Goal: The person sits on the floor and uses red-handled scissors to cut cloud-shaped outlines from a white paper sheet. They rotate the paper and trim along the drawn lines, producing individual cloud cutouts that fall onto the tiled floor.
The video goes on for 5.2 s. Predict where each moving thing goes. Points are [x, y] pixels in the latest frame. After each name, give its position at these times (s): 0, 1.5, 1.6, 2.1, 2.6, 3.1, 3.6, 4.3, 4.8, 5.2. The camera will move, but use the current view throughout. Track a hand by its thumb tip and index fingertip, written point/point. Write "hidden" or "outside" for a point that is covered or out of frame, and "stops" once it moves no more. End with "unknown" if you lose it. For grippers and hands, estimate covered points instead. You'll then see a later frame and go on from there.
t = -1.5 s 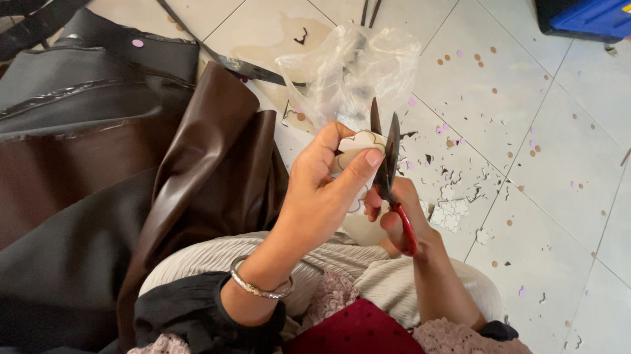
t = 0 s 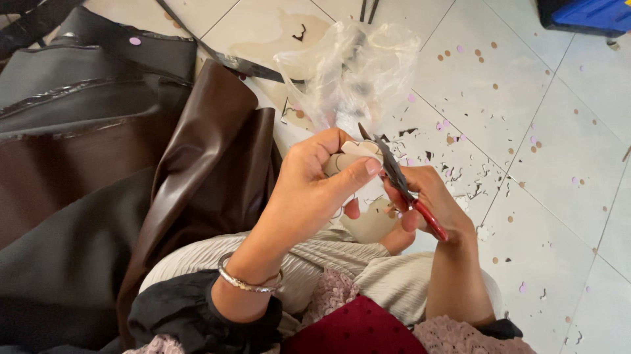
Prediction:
red-handled scissors: [399, 183] [391, 188] [392, 189] [388, 177] [385, 173] [410, 153] [413, 156] [374, 156] [376, 174] [382, 180]
white paper strip with cloud outlines: [353, 162] [341, 166] [341, 167] [351, 157] [356, 150] [349, 148] [361, 148] [284, 59] [284, 55] [294, 61]
left hand: [375, 163]/[367, 164] [364, 164]/[363, 169] [362, 169]/[359, 176] [370, 150]/[366, 158] [373, 144]/[370, 151] [358, 163]/[363, 147] [364, 158]/[356, 119] [286, 93]/[280, 85] [289, 96]/[279, 77] [298, 106]/[285, 84]
right hand: [410, 217]/[400, 198] [399, 224]/[389, 203] [391, 230]/[391, 205] [374, 200]/[382, 196] [399, 216]/[381, 202] [428, 193]/[381, 177] [383, 169]/[383, 176] [360, 189]/[362, 186] [363, 215]/[378, 197] [368, 223]/[382, 203]

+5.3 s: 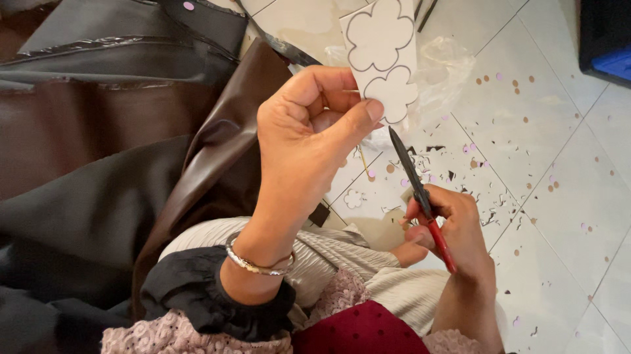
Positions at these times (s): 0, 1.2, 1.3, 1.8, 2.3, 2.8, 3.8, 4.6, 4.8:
white paper strip with cloud outlines: [383, 61] [392, 67] [391, 67] [392, 67] [390, 68] [387, 66] [391, 70] [352, 82] [360, 96]
left hand: [374, 107]/[365, 83] [382, 114]/[374, 93] [382, 113]/[374, 94] [382, 113]/[374, 92] [381, 113]/[371, 91] [379, 110]/[371, 90] [383, 110]/[373, 99] [378, 105]/[371, 89] [389, 112]/[382, 91]
right hand: [405, 236]/[413, 217] [404, 231]/[415, 222] [406, 233]/[414, 222] [416, 237]/[411, 223] [406, 230]/[405, 217] [422, 244]/[403, 222] [423, 237]/[421, 231] [393, 218]/[408, 205] [392, 219]/[408, 206]

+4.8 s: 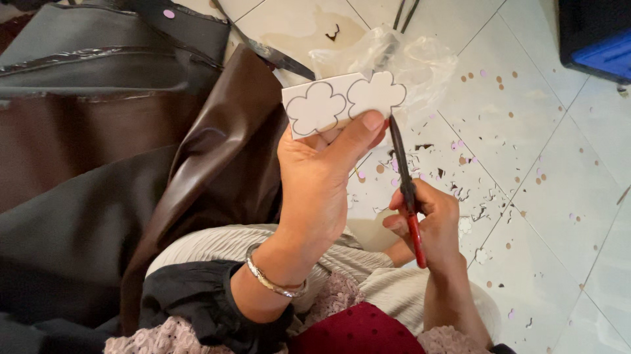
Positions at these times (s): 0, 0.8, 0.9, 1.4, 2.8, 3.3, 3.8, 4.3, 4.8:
red-handled scissors: [407, 189] [408, 192] [408, 192] [470, 191] [500, 188] [438, 180] [414, 180] [405, 184] [405, 187]
white paper strip with cloud outlines: [342, 104] [349, 117] [350, 117] [401, 106] [440, 155] [382, 104] [371, 105] [377, 110] [391, 121]
left hand: [371, 119]/[364, 98] [380, 131]/[378, 115] [379, 131]/[378, 117] [384, 142]/[383, 126] [420, 182]/[424, 165] [386, 131]/[381, 128] [380, 123]/[375, 118] [386, 130]/[378, 120] [399, 139]/[386, 122]
right hand: [382, 222]/[398, 207] [387, 223]/[405, 217] [389, 223]/[406, 217] [419, 209]/[431, 195] [434, 186]/[453, 190] [407, 218]/[415, 177] [395, 209]/[396, 191] [392, 228]/[396, 203] [401, 233]/[391, 206]

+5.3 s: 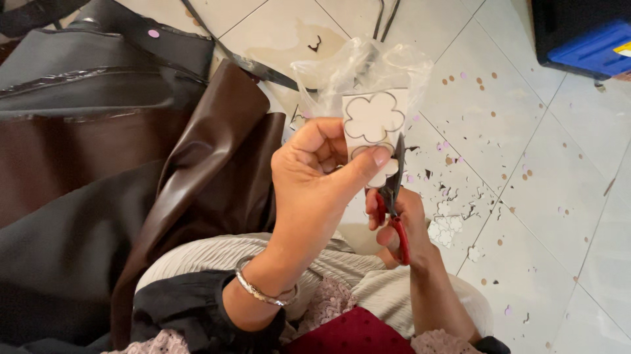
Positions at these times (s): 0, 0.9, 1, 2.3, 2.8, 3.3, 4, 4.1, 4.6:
red-handled scissors: [390, 195] [407, 203] [407, 203] [413, 206] [414, 204] [414, 204] [415, 208] [415, 208] [415, 213]
white paper strip with cloud outlines: [375, 136] [396, 162] [395, 162] [402, 174] [405, 177] [406, 180] [407, 186] [407, 187] [406, 193]
left hand: [381, 151]/[369, 132] [404, 173]/[387, 166] [403, 174]/[382, 167] [409, 182]/[396, 164] [409, 185]/[396, 154] [407, 188]/[393, 145] [405, 198]/[389, 131] [403, 200]/[386, 130] [401, 203]/[387, 127]
right hand: [390, 239]/[373, 212] [407, 231]/[374, 205] [407, 234]/[374, 205] [395, 195]/[381, 202] [394, 189]/[383, 192] [392, 194]/[381, 189] [413, 209]/[388, 178] [417, 217]/[388, 179] [424, 250]/[384, 193]

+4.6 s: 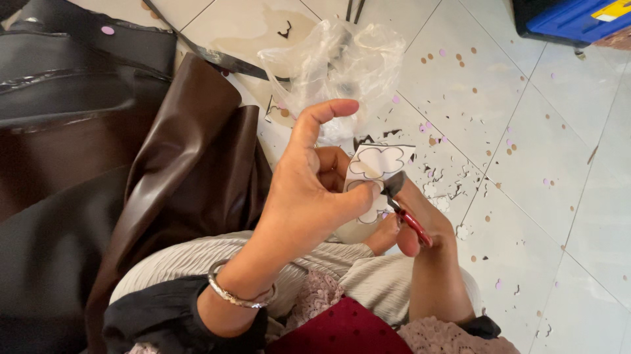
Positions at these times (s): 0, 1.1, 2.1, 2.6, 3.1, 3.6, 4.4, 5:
red-handled scissors: [391, 197] [387, 191] [387, 192] [387, 193] [387, 195] [383, 193] [383, 183] [382, 185]
white paper strip with cloud outlines: [374, 177] [376, 161] [372, 166] [375, 169] [375, 174] [373, 167] [385, 149] [386, 153]
left hand: [369, 188]/[350, 109] [377, 187]/[356, 108] [373, 183]/[357, 103] [376, 191]/[363, 103] [369, 194]/[362, 100] [367, 189]/[356, 103] [379, 162]/[363, 149] [375, 164]/[369, 169]
right hand: [400, 233]/[361, 179] [376, 184]/[360, 165] [390, 213]/[360, 184] [384, 202]/[361, 185] [392, 232]/[372, 198] [388, 210]/[365, 194] [377, 167]/[367, 174] [374, 168]/[359, 164]

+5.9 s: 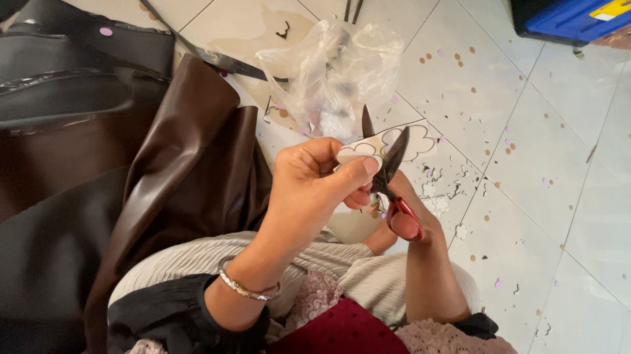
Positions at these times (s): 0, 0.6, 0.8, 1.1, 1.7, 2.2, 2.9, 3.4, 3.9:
white paper strip with cloud outlines: [382, 150] [381, 161] [377, 165] [365, 168] [369, 153] [369, 161] [367, 151] [362, 160] [361, 155]
left hand: [370, 162]/[363, 172] [370, 169]/[361, 179] [367, 172]/[357, 182] [358, 171]/[349, 180] [364, 163]/[357, 168] [364, 172]/[352, 180] [361, 160]/[350, 171] [359, 167]/[343, 180] [358, 164]/[348, 178]
right hand: [376, 176]/[377, 186] [392, 218]/[381, 200] [388, 221]/[386, 203] [401, 222]/[380, 203] [395, 216]/[358, 191] [377, 207]/[367, 201] [406, 221]/[357, 196] [414, 225]/[364, 203] [410, 226]/[360, 203]

